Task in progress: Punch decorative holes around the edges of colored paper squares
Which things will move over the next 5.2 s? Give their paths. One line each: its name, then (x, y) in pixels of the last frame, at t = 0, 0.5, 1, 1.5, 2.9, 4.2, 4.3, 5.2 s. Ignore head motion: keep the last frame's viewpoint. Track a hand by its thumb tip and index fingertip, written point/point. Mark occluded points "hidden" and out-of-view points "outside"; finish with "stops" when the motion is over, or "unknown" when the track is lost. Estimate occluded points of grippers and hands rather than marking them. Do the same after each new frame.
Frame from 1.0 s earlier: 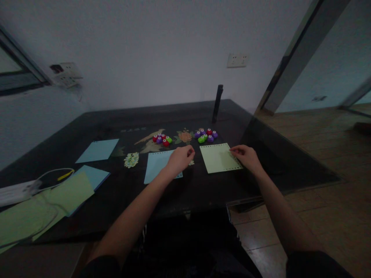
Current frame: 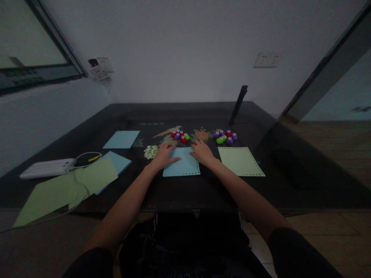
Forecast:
blue paper square with punched edges: (182, 162) (182, 162) (182, 162) (183, 161) (185, 149) (197, 145) (198, 145) (213, 132)
left hand: (180, 158)/(176, 148) (180, 158)/(176, 148) (180, 158)/(177, 145) (180, 158)/(177, 146) (175, 144)/(176, 144) (182, 147)/(183, 148) (181, 145)/(182, 148) unknown
right hand: (191, 153)/(191, 147) (193, 150)/(191, 147) (195, 148)/(192, 146) (195, 146)/(191, 145) (198, 141)/(199, 139) (205, 155)/(206, 155) (205, 154)/(206, 154) (217, 147)/(217, 143)

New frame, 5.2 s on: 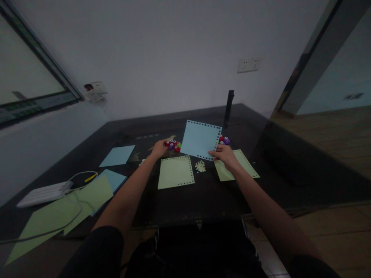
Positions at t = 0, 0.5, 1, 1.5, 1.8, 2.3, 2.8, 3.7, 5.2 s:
small red craft punch: (165, 144) (164, 144) (189, 154) (191, 154) stops

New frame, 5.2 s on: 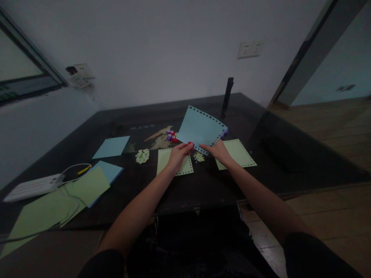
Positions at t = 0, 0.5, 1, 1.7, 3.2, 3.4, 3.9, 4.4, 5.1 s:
blue paper square with punched edges: (201, 129) (201, 129) (201, 128) (208, 131) stops
small red craft punch: (191, 145) (190, 145) (191, 144) (196, 148) stops
left hand: (193, 145)/(193, 145) (193, 145)/(193, 145) (193, 145)/(193, 144) (199, 148)/(199, 148) stops
right hand: (201, 145)/(202, 134) (200, 145)/(204, 132) (200, 145)/(204, 131) (205, 147)/(208, 134) (208, 149)/(211, 136) stops

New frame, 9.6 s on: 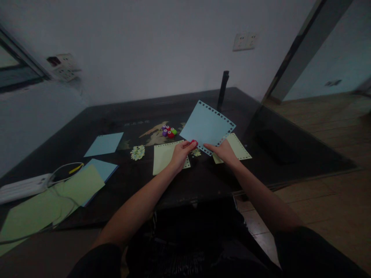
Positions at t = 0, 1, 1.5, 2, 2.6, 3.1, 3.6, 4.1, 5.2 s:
blue paper square with punched edges: (208, 127) (207, 127) (207, 126) (211, 124) (212, 123) (212, 123) (216, 121) (256, 112) (257, 118)
left hand: (197, 143)/(197, 144) (197, 143)/(197, 144) (198, 144)/(197, 144) (199, 147)/(198, 142) (193, 155)/(198, 141) (188, 154)/(199, 141) (193, 151)/(195, 142) (199, 140)/(202, 139) unknown
right hand: (204, 144)/(207, 132) (205, 144)/(208, 131) (206, 144)/(208, 131) (207, 141)/(211, 130) (208, 140)/(211, 129) (208, 140)/(211, 129) (211, 138)/(213, 128) (241, 132)/(243, 128) (249, 134)/(247, 134)

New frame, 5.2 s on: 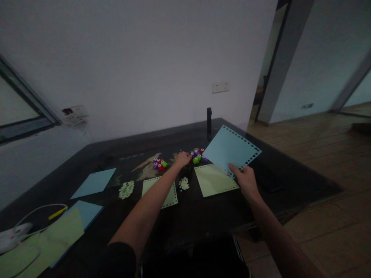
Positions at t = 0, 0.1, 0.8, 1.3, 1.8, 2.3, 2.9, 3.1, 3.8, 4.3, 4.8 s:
blue paper square with punched edges: (231, 151) (231, 151) (216, 160) (205, 167) (211, 172) (212, 179) stops
right hand: (229, 165)/(229, 164) (229, 165)/(229, 164) (220, 172)/(221, 170) (219, 173)/(219, 170) (228, 171)/(228, 164) (231, 176)/(228, 170) (231, 177)/(228, 172) (231, 177)/(228, 172) (228, 172)/(226, 172) (187, 175)/(185, 177) (167, 182)/(171, 175)

